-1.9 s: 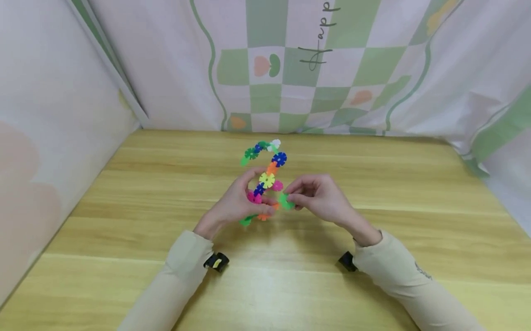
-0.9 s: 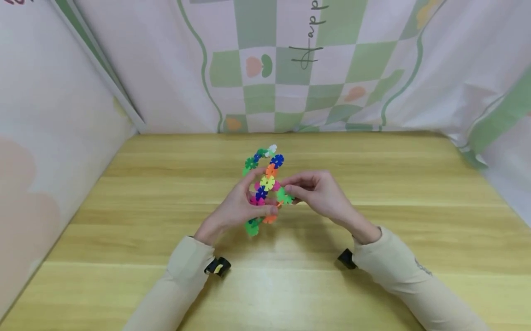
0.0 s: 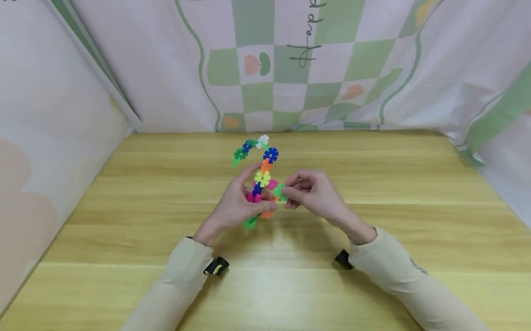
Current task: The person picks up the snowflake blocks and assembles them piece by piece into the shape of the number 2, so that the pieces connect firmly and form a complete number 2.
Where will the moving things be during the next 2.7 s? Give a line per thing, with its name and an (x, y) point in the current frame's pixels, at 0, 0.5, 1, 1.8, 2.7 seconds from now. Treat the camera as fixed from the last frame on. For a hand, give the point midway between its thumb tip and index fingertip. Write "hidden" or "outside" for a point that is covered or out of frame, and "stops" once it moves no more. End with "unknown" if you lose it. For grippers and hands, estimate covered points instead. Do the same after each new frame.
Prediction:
multicolored snowflake block assembly: (257, 188) (257, 190) (258, 183) (260, 165) (251, 170)
light green snowflake block: (280, 192) (282, 192) (286, 189) (290, 177) (282, 183)
left hand: (282, 183) (285, 194) (283, 191) (284, 190) (280, 192)
right hand: (295, 191) (293, 195) (297, 189) (301, 181) (299, 179)

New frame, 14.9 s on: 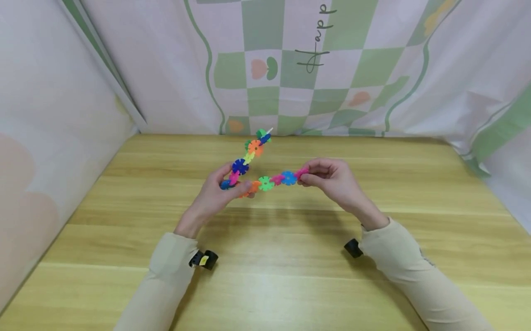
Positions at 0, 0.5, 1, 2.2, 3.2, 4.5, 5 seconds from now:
multicolored snowflake block assembly: (241, 166) (242, 170) (240, 167) (244, 172) (245, 172) (248, 170) (255, 176)
light green snowflake block: (265, 184) (266, 185) (265, 181) (266, 182) (268, 182) (274, 186) (281, 188)
pink snowflake block: (277, 180) (278, 181) (277, 177) (278, 179) (278, 176) (286, 181) (292, 182)
light blue snowflake block: (288, 177) (289, 178) (288, 175) (289, 177) (289, 175) (295, 179) (301, 180)
pink snowflake block: (302, 172) (302, 172) (302, 171) (303, 173) (302, 172) (312, 176) (317, 175)
left hand: (262, 176) (265, 178) (264, 176) (268, 180) (268, 180) (273, 183) (267, 177)

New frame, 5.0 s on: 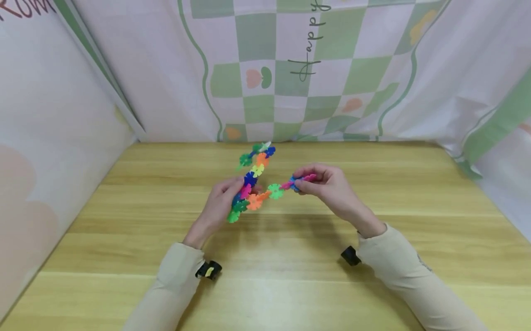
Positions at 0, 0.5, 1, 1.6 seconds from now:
multicolored snowflake block assembly: (251, 180) (256, 189) (264, 202) (279, 216)
light green snowflake block: (275, 191) (284, 200) (295, 218) (304, 239)
pink snowflake block: (286, 186) (295, 196) (305, 216) (316, 239)
light blue snowflake block: (295, 183) (305, 192) (315, 214) (325, 240)
pink snowflake block: (309, 177) (318, 187) (329, 210) hidden
left hand: (262, 181) (267, 185) (272, 195) (291, 210)
right hand: (306, 181) (314, 190) (326, 212) (339, 238)

